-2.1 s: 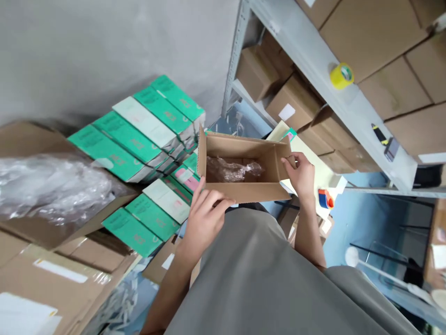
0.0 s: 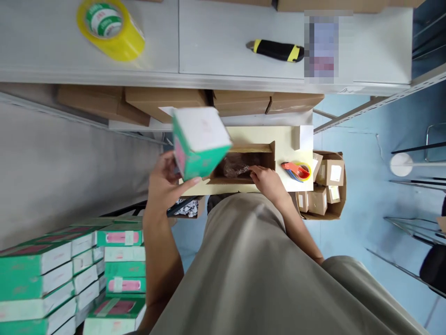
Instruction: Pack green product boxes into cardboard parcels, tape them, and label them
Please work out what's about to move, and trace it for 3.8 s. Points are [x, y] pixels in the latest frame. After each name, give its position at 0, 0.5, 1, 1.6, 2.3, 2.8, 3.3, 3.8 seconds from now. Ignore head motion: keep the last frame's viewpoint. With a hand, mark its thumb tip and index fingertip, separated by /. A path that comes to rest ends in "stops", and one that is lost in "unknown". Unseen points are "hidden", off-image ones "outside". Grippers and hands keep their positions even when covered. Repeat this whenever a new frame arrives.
open narrow cardboard box: [238, 163] [240, 164] [240, 160] [235, 171] outside outside outside outside
green product box with pink picture: [200, 142] [242, 171] [240, 161] [230, 170] [86, 315] [87, 312] [92, 307] outside
small clear plastic cushioning: [236, 167] hidden hidden hidden hidden hidden outside outside
left hand: [199, 176]/[182, 155] [218, 180]/[226, 168] [219, 165]/[223, 150] [196, 180]/[198, 183] outside outside outside outside
right hand: [252, 175]/[246, 172] [259, 181]/[258, 158] [262, 170]/[259, 154] [269, 157]/[271, 163] [53, 295]/[84, 271] [8, 317]/[54, 280] outside outside

